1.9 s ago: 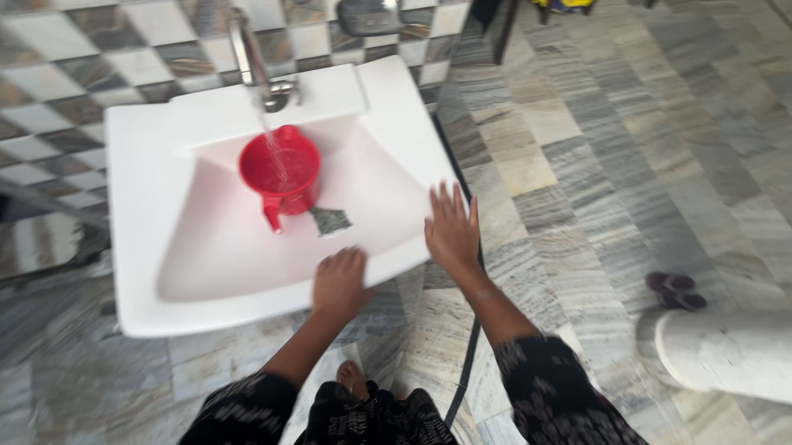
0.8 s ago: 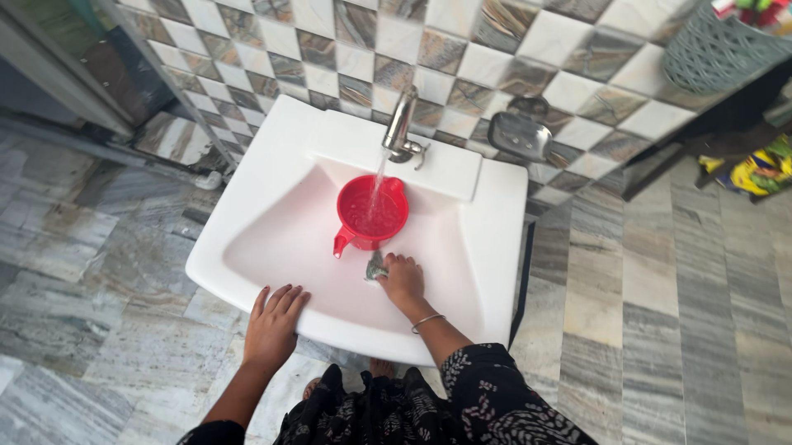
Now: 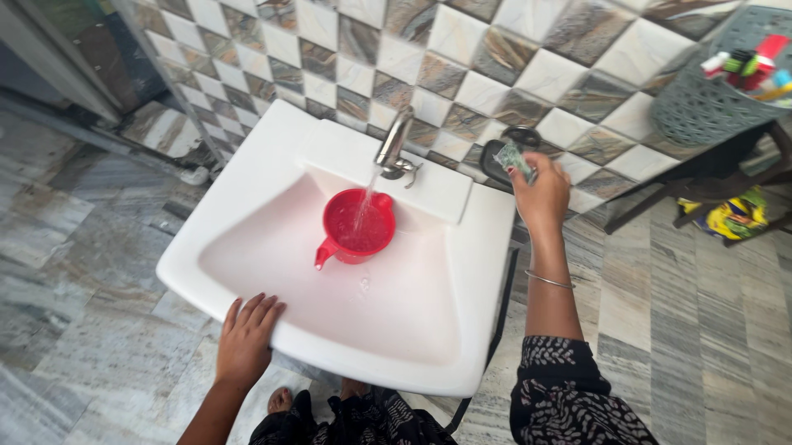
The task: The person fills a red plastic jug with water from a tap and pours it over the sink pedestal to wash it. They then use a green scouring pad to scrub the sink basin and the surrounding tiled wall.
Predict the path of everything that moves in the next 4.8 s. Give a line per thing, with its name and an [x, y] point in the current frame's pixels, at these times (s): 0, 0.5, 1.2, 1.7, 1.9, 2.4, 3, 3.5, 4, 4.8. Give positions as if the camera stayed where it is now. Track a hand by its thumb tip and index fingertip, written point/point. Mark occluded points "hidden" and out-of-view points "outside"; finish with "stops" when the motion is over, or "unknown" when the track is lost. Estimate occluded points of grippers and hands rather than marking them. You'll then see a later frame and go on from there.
green scouring pad: [512, 161] [503, 174] stops
left hand: [258, 333]/[280, 303] [295, 347]/[280, 301] [226, 267]/[217, 232] [227, 263]/[218, 229] [239, 238]/[234, 214] [195, 249]/[211, 223] [227, 269]/[230, 249] [333, 353]/[326, 336] [329, 337]/[322, 337] [291, 308]/[285, 308]
right hand: [515, 171]/[526, 159] [384, 170]/[381, 169] [389, 172]/[379, 163] [402, 166]/[398, 158] [350, 166]/[345, 162] [371, 176]/[370, 168] [273, 222]/[258, 224] [380, 169]/[374, 164] [380, 172]/[376, 170] [385, 175]/[377, 168]

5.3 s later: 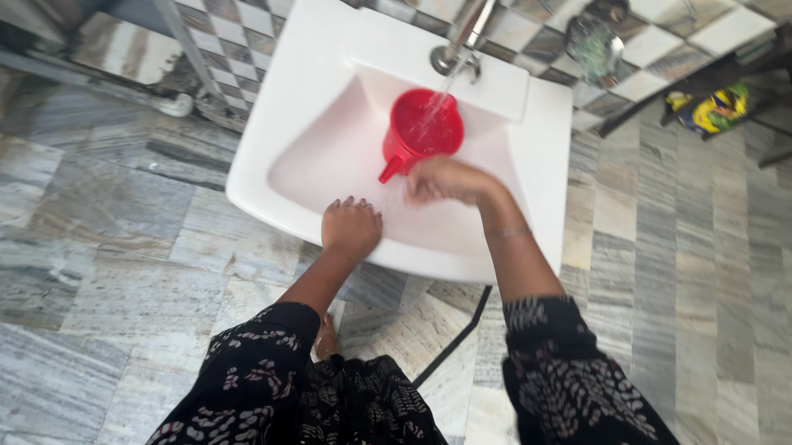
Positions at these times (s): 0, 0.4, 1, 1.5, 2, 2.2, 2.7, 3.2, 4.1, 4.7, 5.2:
left hand: [380, 218]/[369, 214] [462, 236]/[457, 233] [426, 53]/[450, 47] [430, 58]/[439, 48] [386, 138]/[409, 140] [387, 147]/[399, 147] [417, 165]/[404, 153] [389, 160]/[399, 155] [389, 194]/[379, 187] [388, 158]/[375, 163] [413, 140]/[402, 160]
right hand: [420, 175]/[416, 189] [491, 258]/[505, 245] [456, 250]/[452, 240] [485, 249]/[491, 236] [480, 251]/[485, 239] [474, 206]/[475, 192] [458, 44]/[452, 38] [433, 125]/[420, 138] [436, 139]/[435, 150] [394, 237]/[383, 211] [485, 90]/[500, 58]

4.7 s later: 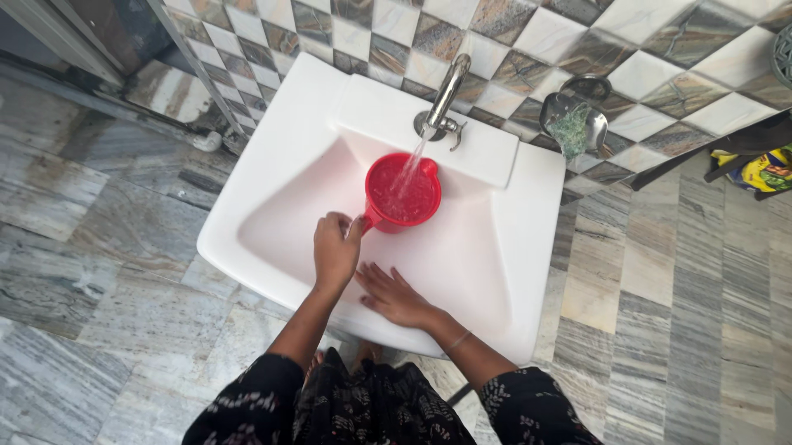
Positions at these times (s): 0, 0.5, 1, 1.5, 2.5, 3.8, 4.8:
red plastic jug: [402, 192] [404, 185] [404, 191] [354, 210] [12, 353] [316, 326] [306, 325]
chrome tap handle: [457, 131] [457, 131] [459, 123] [456, 121] [346, 165] hidden hidden
left hand: [359, 223]/[349, 226] [386, 207]/[377, 224] [375, 211]/[375, 222] [327, 228]/[323, 241] [93, 323]/[90, 334] [325, 309]/[322, 310] [335, 303]/[341, 302]
right hand: [362, 301]/[356, 271] [466, 161]/[481, 131] [462, 115]/[463, 132] [463, 109]/[456, 123] [174, 320]/[183, 290] [341, 323]/[340, 320] [342, 306]/[338, 304]

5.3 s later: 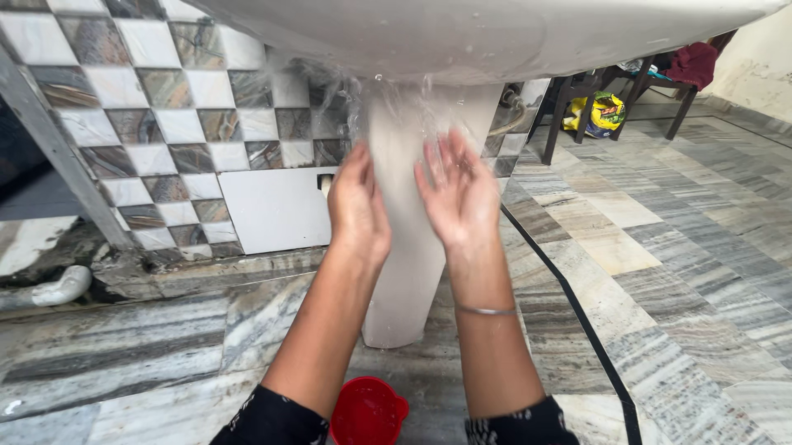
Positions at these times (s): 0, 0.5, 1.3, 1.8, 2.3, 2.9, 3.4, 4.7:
left hand: [360, 151]/[366, 138] [355, 380]/[364, 379] [381, 195]/[389, 188] [364, 385]/[370, 382] [364, 202]/[371, 192] [364, 346]/[371, 343] [361, 398]/[370, 399] [371, 361]/[382, 358]
right hand: [465, 151]/[452, 138] [375, 375]/[374, 376] [458, 205]/[449, 198] [386, 389]/[382, 390] [414, 211]/[403, 196] [386, 356]/[380, 357] [377, 397]/[365, 390] [390, 350]/[376, 344]

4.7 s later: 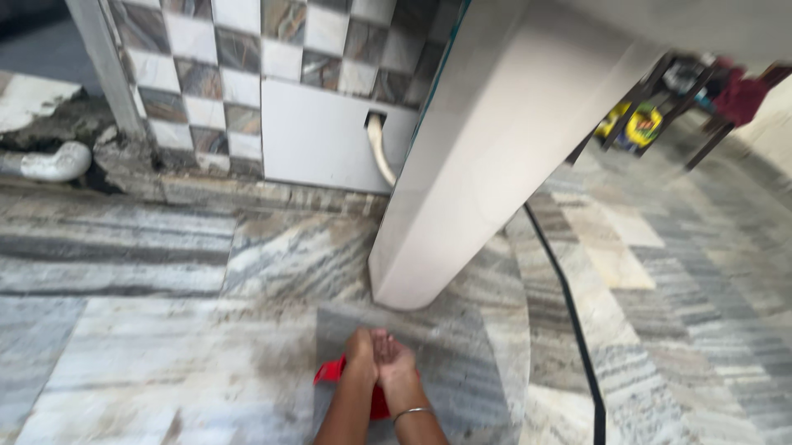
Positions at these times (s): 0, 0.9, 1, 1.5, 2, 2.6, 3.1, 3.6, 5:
left hand: [374, 328]/[385, 327] [329, 212]/[337, 209] [334, 223]/[337, 221] [362, 357]/[370, 353] [343, 365]/[354, 356] [528, 124]/[558, 94] [440, 273]/[473, 260] [502, 183]/[544, 164] [421, 196]/[426, 179]
right hand: [398, 322]/[385, 313] [392, 270]/[388, 243] [388, 306]/[386, 287] [380, 377]/[374, 367] [377, 356]/[372, 352] [587, 92]/[557, 83] [451, 255]/[434, 253] [555, 156]/[552, 140] [477, 205]/[458, 188]

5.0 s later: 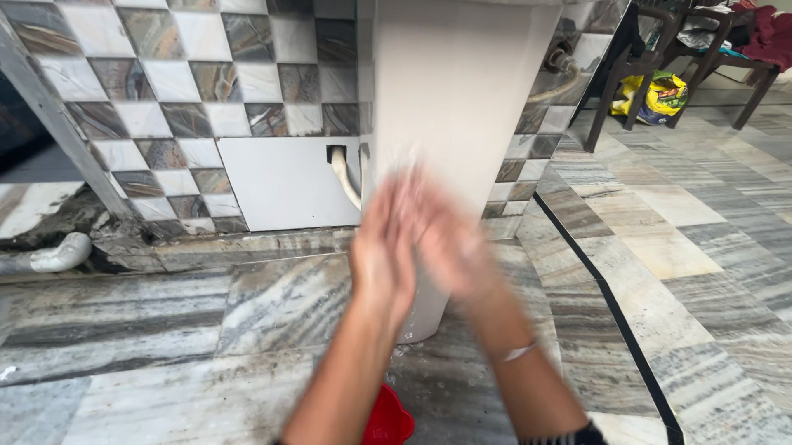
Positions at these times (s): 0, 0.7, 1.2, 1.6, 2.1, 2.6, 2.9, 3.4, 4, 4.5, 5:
left hand: [377, 210]/[388, 192] [436, 273]/[471, 252] [379, 362]/[393, 349] [367, 416]/[378, 406] [371, 347]/[390, 339] [373, 170]/[385, 164] [395, 369]/[404, 365] [387, 370]/[398, 370] [372, 79]/[403, 76] outside [224, 64]/[262, 59]
right hand: [447, 207]/[425, 193] [480, 223]/[462, 221] [437, 327]/[430, 331] [367, 410]/[361, 417] [398, 331]/[390, 327] [473, 190]/[445, 170] [415, 328]/[411, 327] [405, 334]/[392, 329] [509, 125]/[468, 113] outside [327, 105]/[293, 115]

